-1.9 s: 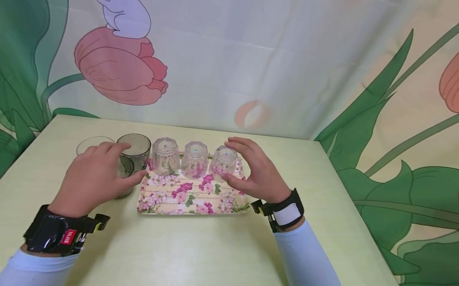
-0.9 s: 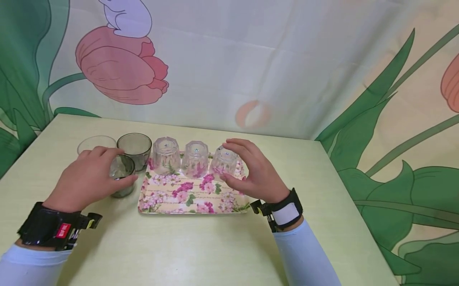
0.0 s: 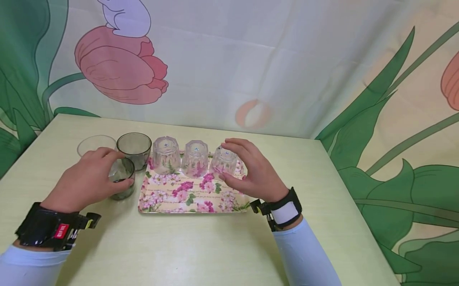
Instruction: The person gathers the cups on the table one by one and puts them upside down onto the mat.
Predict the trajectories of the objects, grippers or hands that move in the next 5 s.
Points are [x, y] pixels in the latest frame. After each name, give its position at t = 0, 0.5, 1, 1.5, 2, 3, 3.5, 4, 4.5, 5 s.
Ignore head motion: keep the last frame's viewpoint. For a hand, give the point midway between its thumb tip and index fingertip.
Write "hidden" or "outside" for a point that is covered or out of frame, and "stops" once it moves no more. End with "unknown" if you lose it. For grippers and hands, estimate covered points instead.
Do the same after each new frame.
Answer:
smoky gray glass cup: [122, 176] [122, 177] [123, 176] [126, 174] [138, 169] [173, 163] [187, 163] [194, 164] [198, 166] [203, 165]
left hand: [136, 167] [137, 168] [138, 168] [140, 167] [149, 159] [178, 156] [187, 157] [192, 159] stops
right hand: [218, 159] [218, 159] [219, 158] [219, 158] [219, 158] [218, 160] [213, 163] [208, 168] [208, 168] [212, 166]

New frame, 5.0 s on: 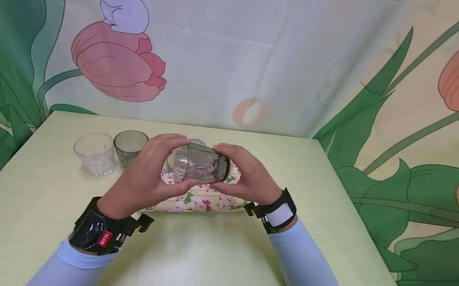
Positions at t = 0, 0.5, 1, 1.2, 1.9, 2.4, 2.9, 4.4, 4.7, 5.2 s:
smoky gray glass cup: [202, 164] [213, 157] [221, 154] [220, 155] [223, 171] [223, 177] [223, 183] [222, 187] stops
left hand: [191, 160] [186, 156] stops
right hand: [210, 165] [219, 160] [226, 156] [226, 156] [220, 161] [216, 166] [215, 171] [215, 173] [216, 162] [221, 156]

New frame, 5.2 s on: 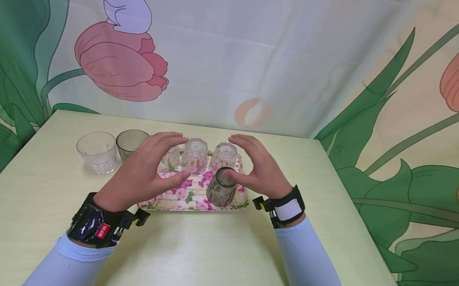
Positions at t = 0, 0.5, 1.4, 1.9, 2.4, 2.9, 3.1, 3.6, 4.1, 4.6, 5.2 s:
smoky gray glass cup: [132, 146] [132, 146] [132, 146] [132, 146] [132, 146] [132, 146] [132, 146] [132, 146] [132, 146] [147, 144] [147, 145]
left hand: [188, 156] [190, 158] [187, 156] [171, 147] [160, 145] [157, 146] [156, 144] stops

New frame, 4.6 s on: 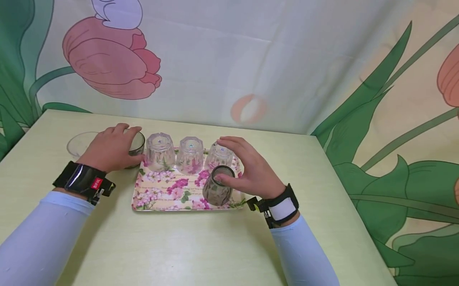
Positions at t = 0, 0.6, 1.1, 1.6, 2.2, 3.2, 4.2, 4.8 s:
smoky gray glass cup: [133, 147] [133, 147] [132, 143] [131, 142] [127, 143] [134, 142] [168, 143] [191, 150]
left hand: [148, 143] [147, 144] [147, 143] [146, 143] [142, 143] [145, 142] [166, 145] [181, 150]

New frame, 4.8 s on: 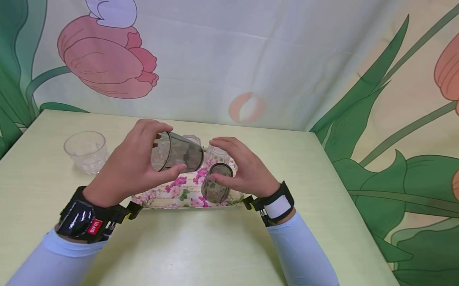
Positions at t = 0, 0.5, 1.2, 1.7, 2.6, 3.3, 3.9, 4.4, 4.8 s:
smoky gray glass cup: [178, 153] [190, 158] [191, 161] [188, 163] [192, 163] [185, 165] [186, 175] [184, 180] [185, 183]
left hand: [178, 149] [188, 154] [190, 158] [186, 159] [185, 157] [181, 154] [178, 149] stops
right hand: [208, 158] [204, 161] [203, 163] [202, 163] [204, 162] [196, 161] [186, 164] [182, 167] [182, 171]

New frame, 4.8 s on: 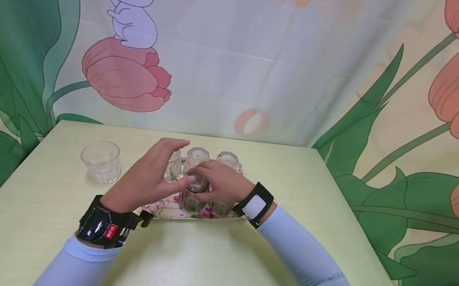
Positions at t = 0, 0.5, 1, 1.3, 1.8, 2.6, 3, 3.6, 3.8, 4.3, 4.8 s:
left hand: [190, 159] [191, 160] [192, 162] [193, 162] [193, 161] [194, 160] [195, 162] [191, 160] [187, 158] [177, 151] [159, 149]
right hand: [191, 180] [189, 182] [193, 176] [198, 168] [211, 159] [221, 160] [220, 162] stops

